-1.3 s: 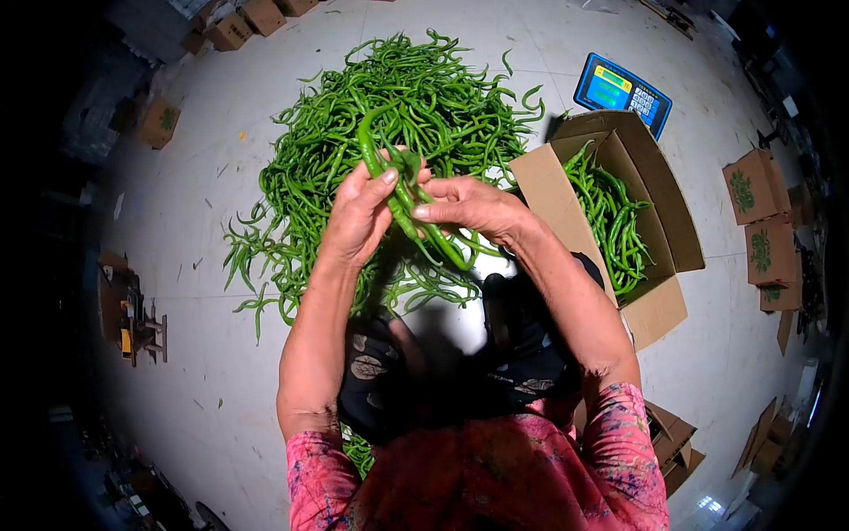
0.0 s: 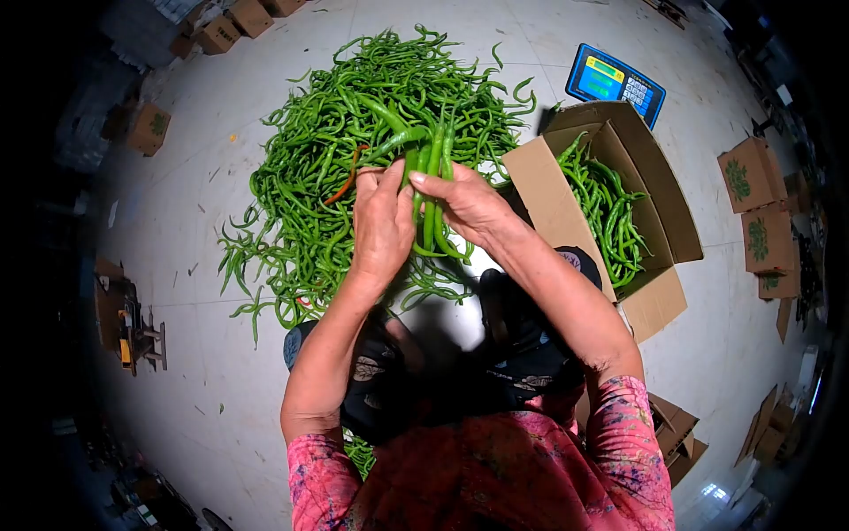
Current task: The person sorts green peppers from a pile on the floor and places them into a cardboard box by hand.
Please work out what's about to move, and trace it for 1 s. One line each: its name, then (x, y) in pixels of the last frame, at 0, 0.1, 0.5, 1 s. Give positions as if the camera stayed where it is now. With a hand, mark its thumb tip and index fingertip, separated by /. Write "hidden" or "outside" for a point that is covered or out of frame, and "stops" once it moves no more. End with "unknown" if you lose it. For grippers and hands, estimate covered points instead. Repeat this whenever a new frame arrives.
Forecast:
bunch of long green peppers: (427, 183) (430, 185) (458, 168) (637, 134)
left hand: (409, 187)/(405, 161) (413, 192)/(406, 165) (383, 183)/(381, 164) (419, 212)/(418, 194)
right hand: (416, 176)/(406, 165) (414, 177)/(405, 163) (446, 143)/(434, 138) (628, 120)/(622, 109)

